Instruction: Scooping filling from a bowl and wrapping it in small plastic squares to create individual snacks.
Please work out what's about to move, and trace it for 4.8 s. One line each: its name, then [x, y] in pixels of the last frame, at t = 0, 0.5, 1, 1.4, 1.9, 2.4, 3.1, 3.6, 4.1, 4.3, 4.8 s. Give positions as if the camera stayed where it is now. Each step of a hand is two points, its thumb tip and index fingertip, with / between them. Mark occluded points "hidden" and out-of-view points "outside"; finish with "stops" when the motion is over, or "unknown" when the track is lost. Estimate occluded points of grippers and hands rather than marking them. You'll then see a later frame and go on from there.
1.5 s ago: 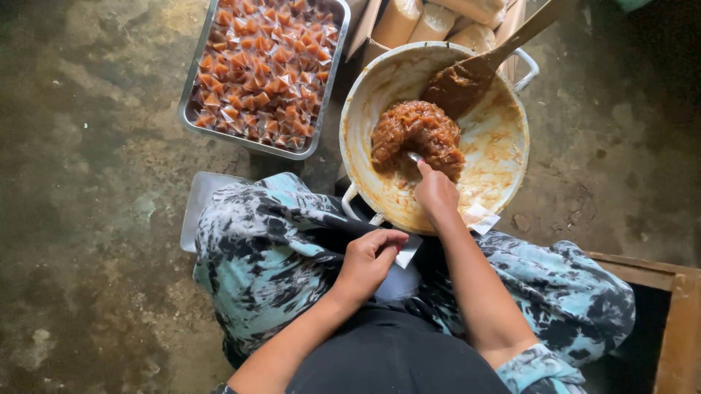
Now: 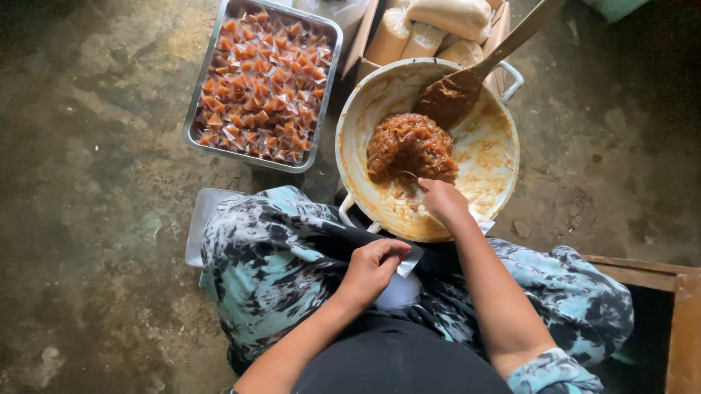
small metal spoon: [411, 176] [405, 183] [399, 194] [402, 203] [404, 202] [399, 196] [423, 189] [410, 232] [409, 235] [410, 235] [426, 228]
clear plastic square wrapper: [409, 260] [414, 256] [414, 258] [410, 255] [408, 251] [405, 251] [379, 233] [388, 222] stops
left hand: [397, 257]/[411, 249] [401, 257]/[413, 250] [402, 256]/[413, 252] [394, 251]/[412, 248] [392, 249]/[408, 244] [392, 248]/[408, 247] [375, 233]/[375, 214] [389, 232]/[380, 204] stops
right hand: [431, 192]/[419, 180] [428, 195]/[414, 191] [420, 203]/[405, 198] [420, 224]/[406, 211] [426, 214]/[411, 209] [421, 209]/[405, 200] [450, 215]/[436, 193] [429, 249]/[420, 223] [427, 262]/[423, 243] [427, 262]/[423, 243] [443, 253]/[441, 233]

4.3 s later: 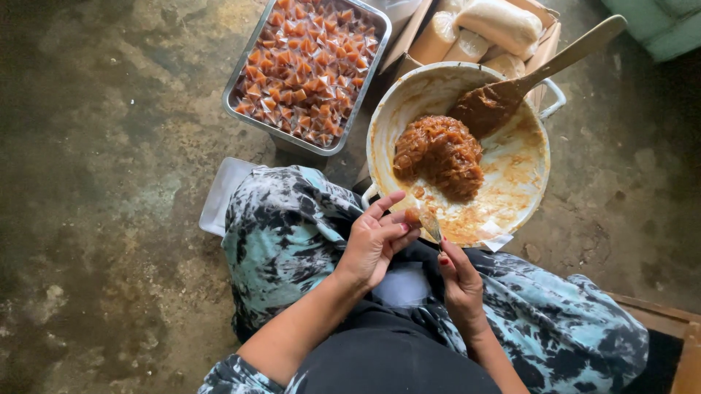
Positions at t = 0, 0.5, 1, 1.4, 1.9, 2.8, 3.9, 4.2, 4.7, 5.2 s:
small metal spoon: [434, 230] [462, 222] [522, 208] [571, 238] outside stops
clear plastic square wrapper: [410, 214] [412, 217] [415, 225] [417, 225] [418, 218] [431, 235] [499, 246] [511, 269] [497, 249] [511, 263]
left hand: [407, 229]/[403, 196] [408, 227]/[404, 193] [408, 230]/[406, 198] [408, 226]/[408, 197] [406, 221]/[409, 208] [421, 227]/[428, 221] [472, 228]/[488, 233] [496, 267]/[488, 245] [488, 258]/[498, 230] [502, 271]/[503, 251]
right hand: [442, 262]/[441, 243] [462, 254]/[463, 234] [521, 233]/[519, 232] [472, 218]/[468, 209] [430, 231]/[430, 220] [459, 249]/[450, 230] [531, 247]/[529, 242] [536, 242]/[523, 228] [516, 263]/[525, 261] [538, 283]/[542, 270]

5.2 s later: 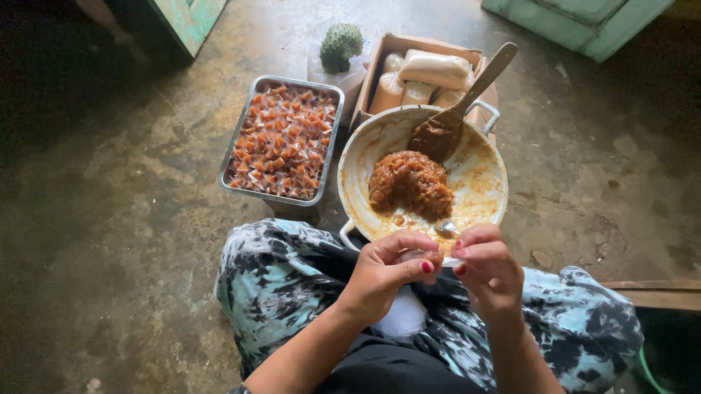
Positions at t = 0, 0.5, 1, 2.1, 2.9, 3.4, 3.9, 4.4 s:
clear plastic square wrapper: [437, 258] [440, 275] [440, 274] [437, 262] [435, 240] [442, 243] stops
left hand: [431, 267]/[433, 251] [428, 277]/[435, 260] [440, 282]/[442, 267] [429, 248]/[429, 252] [425, 240]/[429, 225] [436, 248]/[437, 237] [431, 242]/[427, 213] [439, 251]/[436, 243]
right hand: [461, 271]/[462, 258] [433, 279]/[409, 237] [457, 273]/[420, 228] [449, 245]/[446, 251] [443, 248]/[440, 232] [452, 252]/[450, 239] [456, 239]/[439, 226] [457, 251]/[458, 248]

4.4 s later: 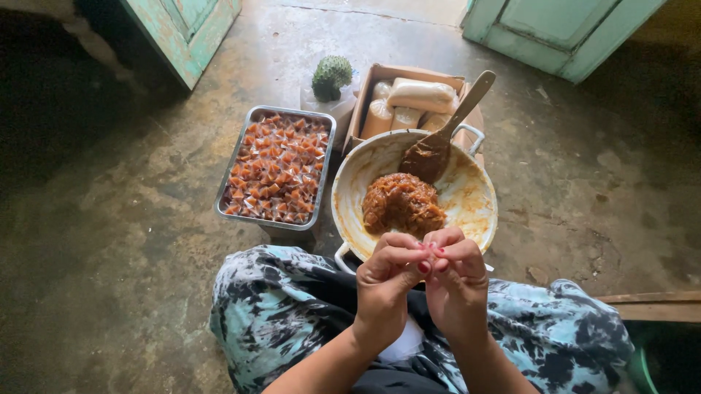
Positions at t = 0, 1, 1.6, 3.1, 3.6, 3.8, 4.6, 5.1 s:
clear plastic square wrapper: [430, 258] [424, 252] [430, 251] [423, 242] [427, 245] [432, 252] [431, 265] [437, 264]
left hand: [427, 266]/[424, 259] [414, 251]/[403, 226] [427, 259]/[425, 247] [419, 247]/[410, 228] [415, 246]/[412, 226] [426, 256]/[429, 248] [423, 261]/[409, 240] [433, 270]/[433, 263]
right hand: [443, 266]/[444, 263] [440, 251]/[431, 247] [439, 258]/[437, 257] [439, 239]/[435, 234] [441, 254]/[430, 239] [439, 258]/[436, 251] [449, 261]/[435, 261] [446, 271]/[446, 267]

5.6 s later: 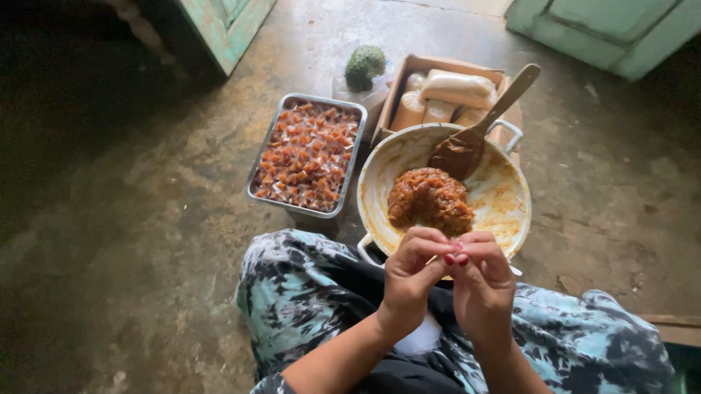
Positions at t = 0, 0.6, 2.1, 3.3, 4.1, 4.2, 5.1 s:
small metal spoon: [516, 271] [516, 271] [418, 205] [421, 214] [420, 216] [420, 218] [403, 234]
left hand: [450, 258]/[452, 254] [324, 156]/[303, 144] [398, 312]/[403, 307] [405, 314]/[403, 316] [411, 317]/[409, 317] stops
right hand: [462, 262]/[461, 257] [490, 255]/[494, 247] [441, 229]/[430, 212] [439, 232]/[435, 223] [449, 237]/[437, 227] [449, 237]/[437, 229] [426, 253]/[419, 249]

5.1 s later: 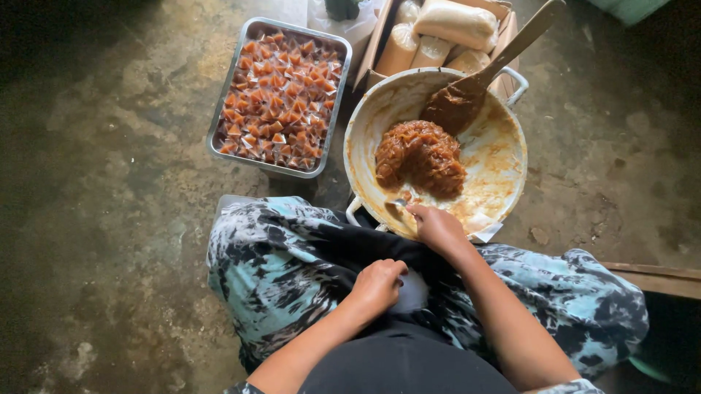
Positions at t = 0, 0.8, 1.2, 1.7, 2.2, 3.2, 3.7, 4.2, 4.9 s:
small metal spoon: [400, 205] [406, 206] [400, 197] [407, 201] [401, 192] [417, 195] [416, 209] [417, 222] [467, 203]
left hand: [400, 281]/[401, 279] [405, 286]/[400, 283] [404, 285]/[396, 285] [411, 284]/[399, 286] [401, 285]/[394, 286] [403, 265]/[390, 276] [392, 247]/[402, 244] [381, 259]/[378, 234] [409, 251]/[420, 239]
right hand: [417, 217]/[408, 212] [425, 214]/[415, 214] [425, 211]/[409, 203] [429, 212]/[417, 209] [422, 205]/[408, 198] [438, 219]/[427, 203] [413, 251]/[420, 217] [411, 260]/[420, 231] [461, 236]/[452, 228]

